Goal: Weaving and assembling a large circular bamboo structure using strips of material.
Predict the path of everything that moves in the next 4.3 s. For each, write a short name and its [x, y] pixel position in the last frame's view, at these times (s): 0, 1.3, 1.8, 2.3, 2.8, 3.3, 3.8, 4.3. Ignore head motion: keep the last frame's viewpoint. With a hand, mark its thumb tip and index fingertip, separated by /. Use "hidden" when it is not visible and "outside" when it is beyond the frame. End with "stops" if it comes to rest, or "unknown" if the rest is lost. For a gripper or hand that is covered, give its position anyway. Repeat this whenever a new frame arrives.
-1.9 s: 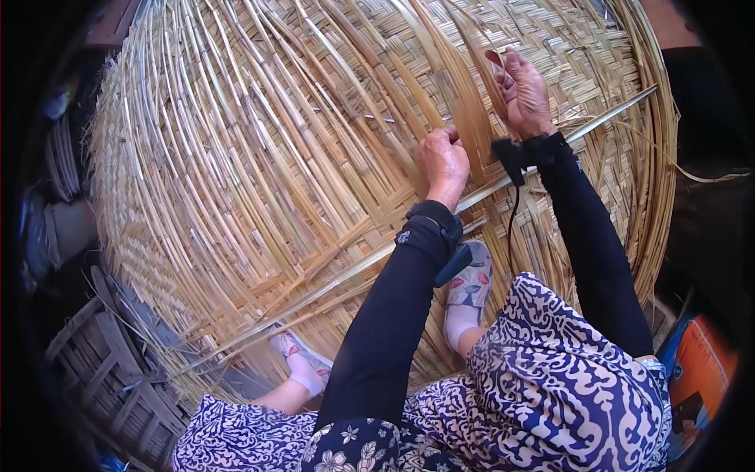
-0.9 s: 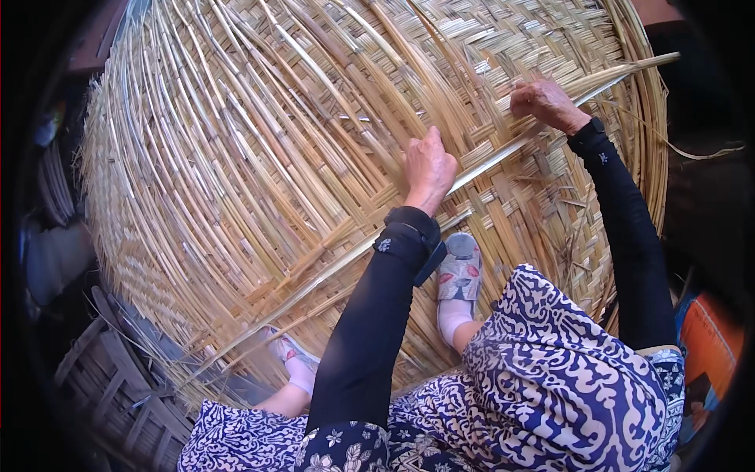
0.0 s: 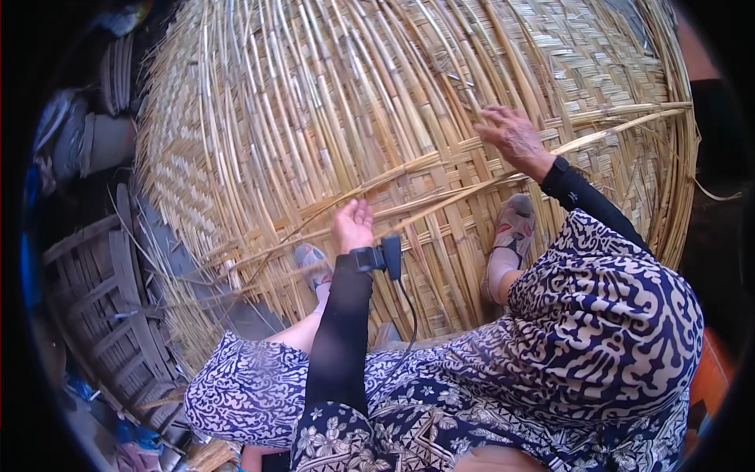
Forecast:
long flexible bamboo weaving strip: [352, 196] [307, 151] [252, 217] [322, 240] [421, 85] [387, 83] [370, 141] [338, 180]
bunch of pale bamboo strips: hidden hidden hidden hidden [378, 107] [371, 102] [372, 96] [336, 121]
left hand: [356, 197]/[355, 195] [145, 202]/[200, 165] [88, 283]/[83, 251] unknown
right hand: [490, 142]/[479, 127] [423, 173]/[436, 169] [423, 167]/[435, 161] [425, 156]/[437, 154] [430, 146]/[438, 151] [420, 148]/[429, 147] [427, 155]/[410, 140] [387, 161]/[377, 147]

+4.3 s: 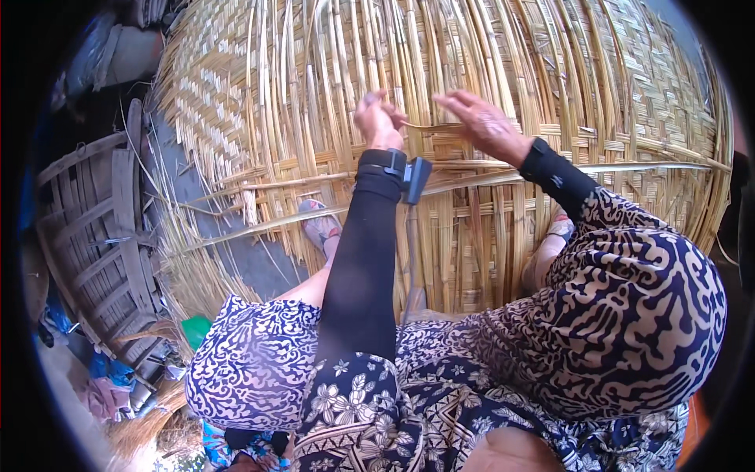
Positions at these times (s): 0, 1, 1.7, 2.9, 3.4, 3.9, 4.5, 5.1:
long flexible bamboo weaving strip: [413, 125] [448, 119] [352, 59] [323, 133] [261, 136] [133, 242] [318, 99] [395, 72]
narrow bunch of pale bamboo strips: hidden hidden hidden hidden hidden hidden [257, 97] [293, 80]
left hand: [372, 96]/[385, 95] [439, 95]/[433, 80] [362, 67]/[380, 64] [312, 122]/[317, 129] [213, 156]/[253, 86] [91, 316]/[104, 283] [269, 153]/[274, 144] [311, 107]/[302, 104]
right hand: [460, 121]/[454, 104] [454, 118]/[456, 117] [390, 99]/[395, 91] [470, 137]/[472, 133] outside [212, 135]/[215, 88] [347, 115]/[361, 112] [406, 74]/[397, 85]

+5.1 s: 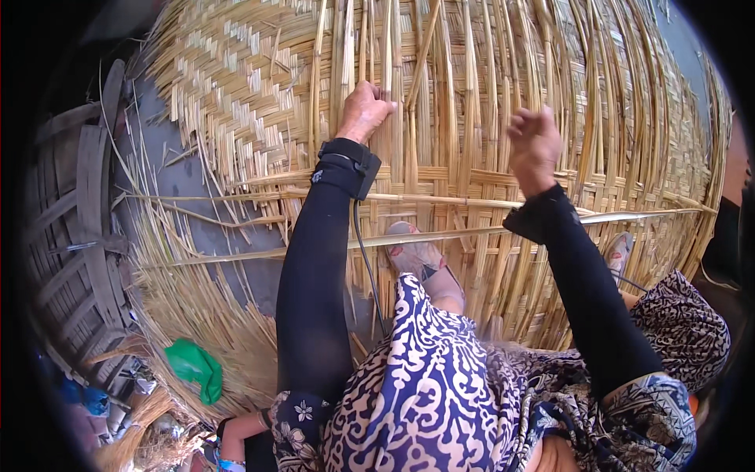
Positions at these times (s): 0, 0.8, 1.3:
long flexible bamboo weaving strip: [531, 106] [507, 81] [461, 91]
narrow bunch of pale bamboo strips: [383, 65] [397, 54] [403, 55]
left hand: [392, 104]/[376, 96] [410, 74]/[419, 74] [419, 78]/[430, 80]
right hand: [543, 114]/[529, 120] [490, 114]/[476, 120] [472, 105]/[466, 113]

